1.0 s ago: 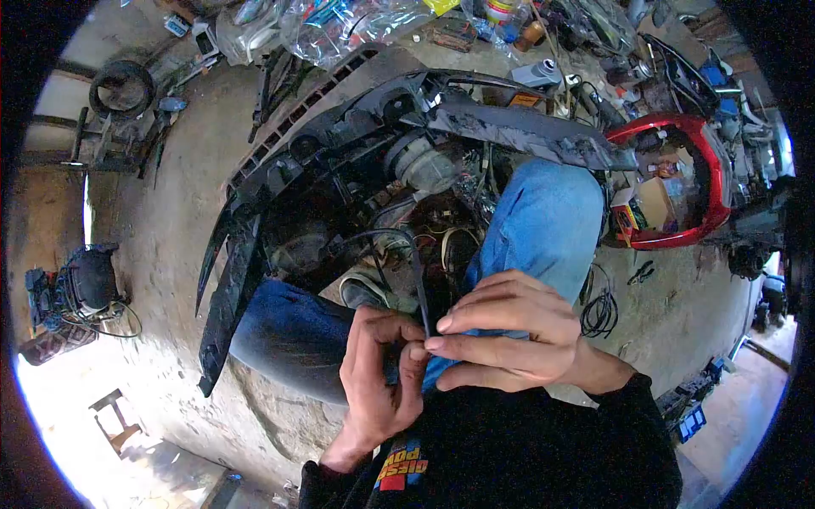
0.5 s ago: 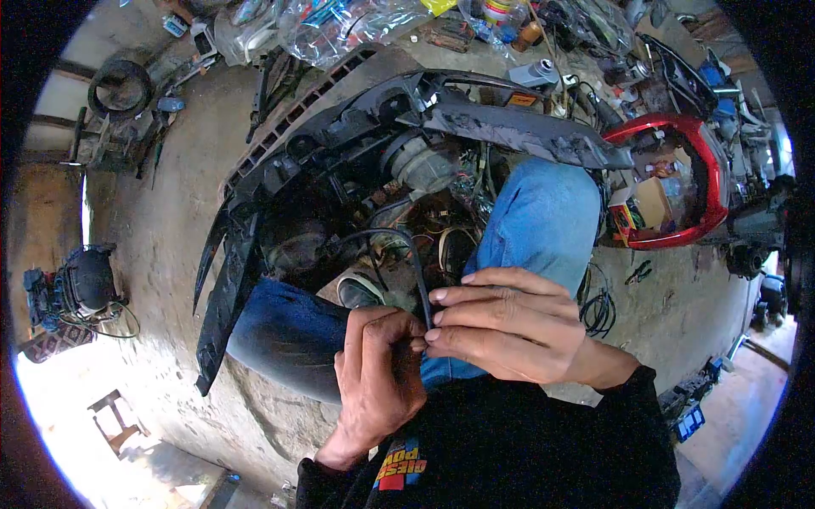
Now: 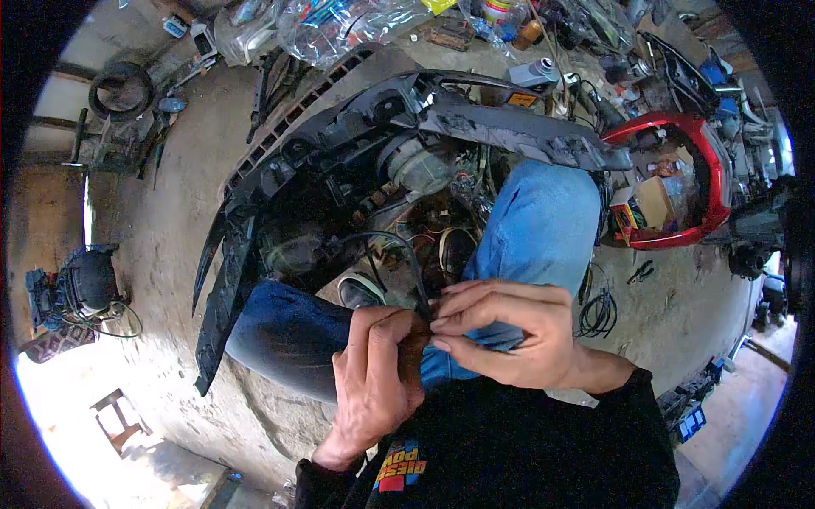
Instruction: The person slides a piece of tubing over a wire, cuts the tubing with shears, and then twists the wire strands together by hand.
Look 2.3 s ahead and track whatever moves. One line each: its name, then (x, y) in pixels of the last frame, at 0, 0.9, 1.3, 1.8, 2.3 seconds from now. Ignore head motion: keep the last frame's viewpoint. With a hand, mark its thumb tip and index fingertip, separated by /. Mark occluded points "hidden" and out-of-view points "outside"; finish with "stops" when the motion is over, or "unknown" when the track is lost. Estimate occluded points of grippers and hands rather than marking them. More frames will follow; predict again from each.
black sleeved cable: (418, 277) (394, 284) (394, 292) (385, 292) (396, 295)
left hand: (408, 337)/(411, 317) (415, 353)/(407, 351) (387, 363)/(377, 370) (369, 375)/(357, 382) (389, 356)/(391, 349)
right hand: (446, 341)/(452, 328) (429, 351)/(430, 334) (405, 345)/(417, 347) (423, 317)/(430, 301) (430, 356)/(427, 339)

